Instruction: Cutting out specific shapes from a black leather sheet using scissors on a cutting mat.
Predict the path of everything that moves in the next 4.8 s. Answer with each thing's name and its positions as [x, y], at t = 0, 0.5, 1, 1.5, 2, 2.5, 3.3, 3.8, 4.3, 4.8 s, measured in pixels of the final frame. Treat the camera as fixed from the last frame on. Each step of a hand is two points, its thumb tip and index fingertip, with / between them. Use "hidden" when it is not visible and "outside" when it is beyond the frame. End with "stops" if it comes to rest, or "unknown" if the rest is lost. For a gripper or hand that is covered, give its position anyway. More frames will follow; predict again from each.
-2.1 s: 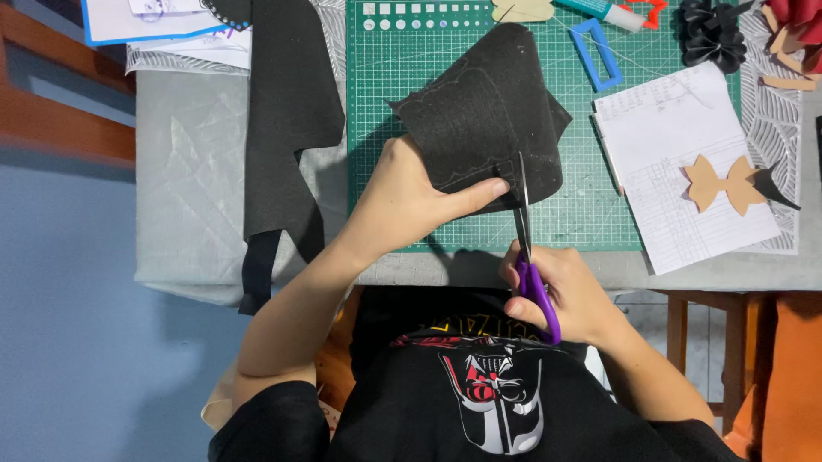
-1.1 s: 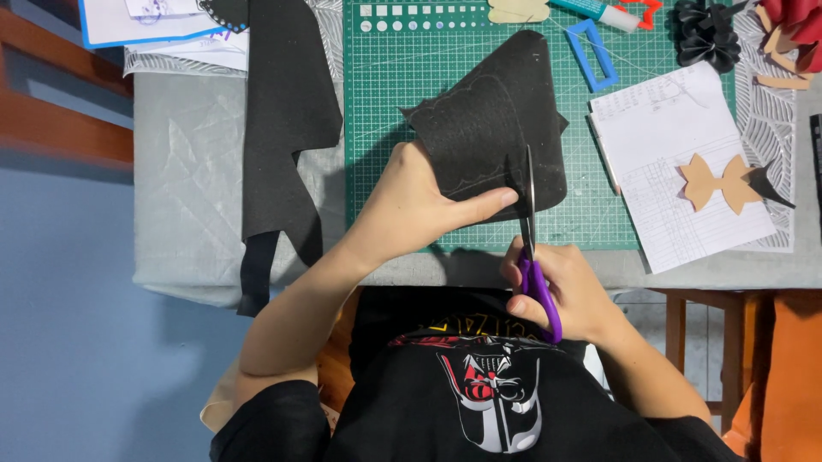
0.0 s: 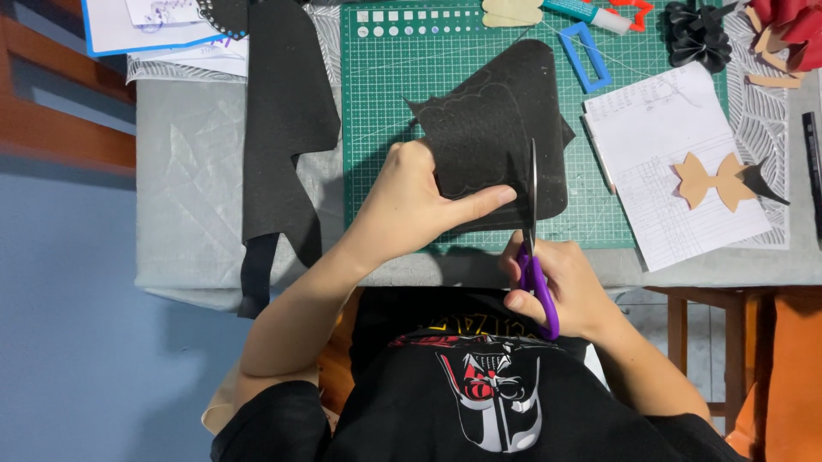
purple-handled scissors: [530, 246] [532, 247] [532, 245] [531, 245] [524, 223] [502, 250] [525, 269] [508, 250] stops
large black leather sheet with traced outlines: [497, 137] [499, 136] [500, 144] [503, 146] [525, 126] [485, 139] [508, 182] [529, 192] [544, 199] [534, 196]
left hand: [512, 186]/[451, 204] [514, 187]/[462, 201] [518, 197]/[448, 214] [523, 197]/[450, 208] [528, 219]/[511, 192] [445, 167]/[456, 141] [454, 130]/[473, 131] [464, 157]/[476, 169] [502, 181]/[503, 182] [485, 167]/[504, 162]
right hand: [498, 305]/[516, 283] [497, 305]/[516, 286] [501, 302]/[514, 283] [496, 301]/[512, 286] [483, 265]/[488, 256] [484, 318]/[477, 294] [554, 331]/[514, 324] [510, 314]/[485, 295] [501, 315]/[483, 293] [510, 308]/[485, 290]

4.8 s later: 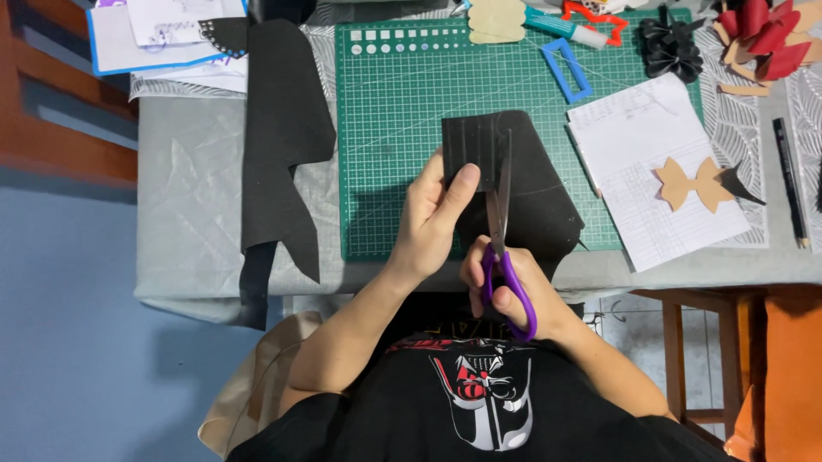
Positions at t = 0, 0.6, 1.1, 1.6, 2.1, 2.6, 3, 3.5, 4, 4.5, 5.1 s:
left hand: [474, 167]/[491, 162] [482, 172]/[490, 176] [481, 178]/[495, 176] [484, 177]/[496, 183] [487, 176]/[496, 185] [487, 176]/[496, 188] [473, 165]/[487, 174] [480, 160]/[484, 183] [476, 159]/[480, 185] [484, 163]/[485, 192] [486, 164]/[489, 190]
right hand: [501, 300]/[478, 288] [492, 297]/[482, 284] [483, 295]/[479, 285] [478, 297]/[481, 283] [476, 295]/[482, 283] [474, 289]/[486, 284] [471, 295]/[485, 284] [469, 299]/[486, 285] [468, 293]/[489, 284] [472, 290]/[491, 282] [472, 284]/[491, 279]

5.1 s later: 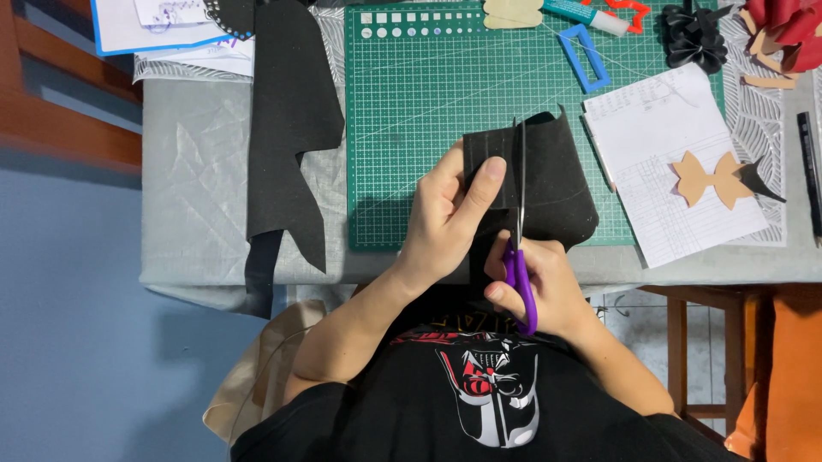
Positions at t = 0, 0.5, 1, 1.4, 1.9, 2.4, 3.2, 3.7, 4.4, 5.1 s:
purple-handled scissors: [519, 237] [524, 228] [527, 220] [524, 217] [498, 144] [549, 144] [571, 175] [508, 232] stops
large black leather sheet with traced outlines: [546, 193] [551, 188] [554, 184] [553, 183] [523, 137] [499, 125] stops
small black leather rectangle with traced lines: hidden hidden hidden hidden [467, 98] [462, 191] [496, 172] [488, 154] [496, 155] [498, 156]
left hand: [500, 163]/[502, 190] [506, 166]/[507, 194] [511, 167]/[509, 194] [508, 165]/[510, 191] [476, 91]/[485, 106] [483, 202]/[466, 185] [495, 199]/[483, 209] [486, 186]/[479, 194] [497, 185]/[472, 211] [496, 190]/[491, 191]
right hand: [480, 287]/[500, 280] [483, 281]/[503, 279] [487, 274]/[505, 272] [483, 268]/[505, 272] [478, 170]/[485, 197] [495, 191]/[505, 186] [513, 207]/[515, 204] [474, 297]/[484, 265] [470, 292]/[488, 265] [472, 289]/[492, 270]

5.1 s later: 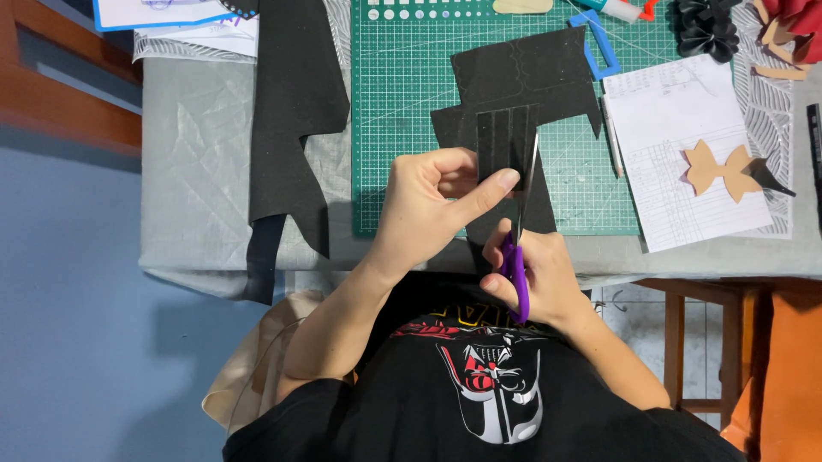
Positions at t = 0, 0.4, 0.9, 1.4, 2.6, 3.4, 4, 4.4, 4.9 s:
purple-handled scissors: [519, 227] [520, 227] [517, 226] [520, 228] [476, 266] [562, 174] [500, 226] stops
small black leather rectangle with traced lines: [506, 148] [508, 149] [503, 157] [504, 161] [435, 216] [493, 186] [495, 132] [500, 130] [503, 132]
left hand: [503, 183]/[497, 184] [504, 182]/[499, 181] [507, 154]/[490, 177] [506, 165]/[497, 172] [453, 208]/[446, 195] [459, 204]/[458, 194] [476, 160]/[471, 157] stops
right hand: [475, 284]/[495, 265] [474, 282]/[499, 270] [472, 284]/[494, 265] [473, 285]/[497, 272] [453, 330]/[477, 304] [488, 225]/[497, 229] [467, 299]/[474, 260] [459, 287]/[475, 252] [454, 283]/[476, 254]

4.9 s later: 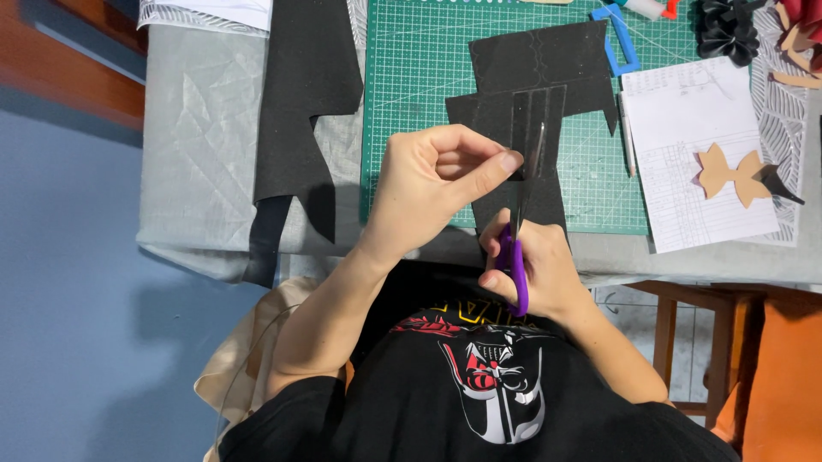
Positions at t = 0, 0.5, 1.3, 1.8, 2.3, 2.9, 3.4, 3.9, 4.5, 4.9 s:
purple-handled scissors: [519, 222] [519, 222] [523, 220] [515, 219] [514, 221] [520, 215] [518, 212] [521, 212] [507, 211] [538, 207]
narrow black leather strip: hidden hidden hidden hidden hidden hidden hidden hidden [495, 152] [466, 164]
left hand: [508, 165]/[505, 159] [510, 165]/[506, 160] [515, 165]/[511, 157] [502, 138]/[497, 136] [502, 137]/[497, 135] [508, 150]/[507, 148] [505, 144]/[503, 142] [509, 149]/[505, 143] [488, 141]/[486, 138] [467, 157]/[462, 154]
right hand: [471, 283]/[491, 254] [472, 281]/[495, 259] [475, 276]/[500, 263] [470, 278]/[497, 264] [470, 276]/[496, 266] [474, 273]/[500, 263] [475, 261]/[501, 264] [477, 265]/[500, 261] [483, 245]/[494, 261] [514, 253]/[517, 259]

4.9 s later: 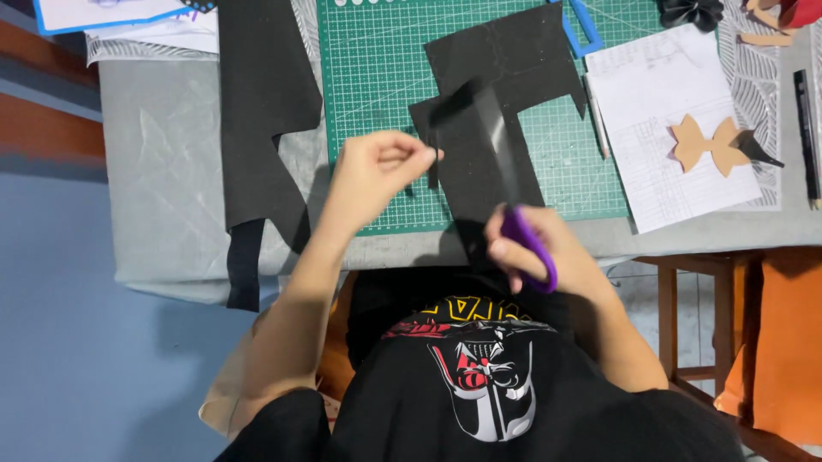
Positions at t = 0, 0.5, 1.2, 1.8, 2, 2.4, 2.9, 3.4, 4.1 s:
purple-handled scissors: [511, 196] [509, 195] [582, 180] [795, 35] [799, 36] [682, 122] [641, 139] [654, 141] [551, 216]
small black leather rectangle with traced lines: [455, 104] [455, 104] [455, 104] [455, 104] [574, 127] [680, 146] [623, 174] [623, 143] hidden
narrow black leather strip: [433, 160] [446, 188] [526, 187] hidden hidden hidden hidden hidden hidden
left hand: [432, 154]/[428, 151] [441, 186]/[438, 184] [524, 197]/[519, 193] [510, 119]/[508, 75] [510, 123]/[509, 100] [548, 154]/[554, 109] [555, 167]/[555, 114] [535, 167]/[531, 161] [546, 155]/[544, 144]
right hand: [491, 246]/[496, 251] [501, 226]/[490, 242] [521, 214]/[532, 201] [769, 24]/[783, 15] [784, 11]/[801, 7] [616, 146]/[631, 134] [552, 180]/[582, 181] [567, 154]/[599, 169] [519, 255]/[534, 244]

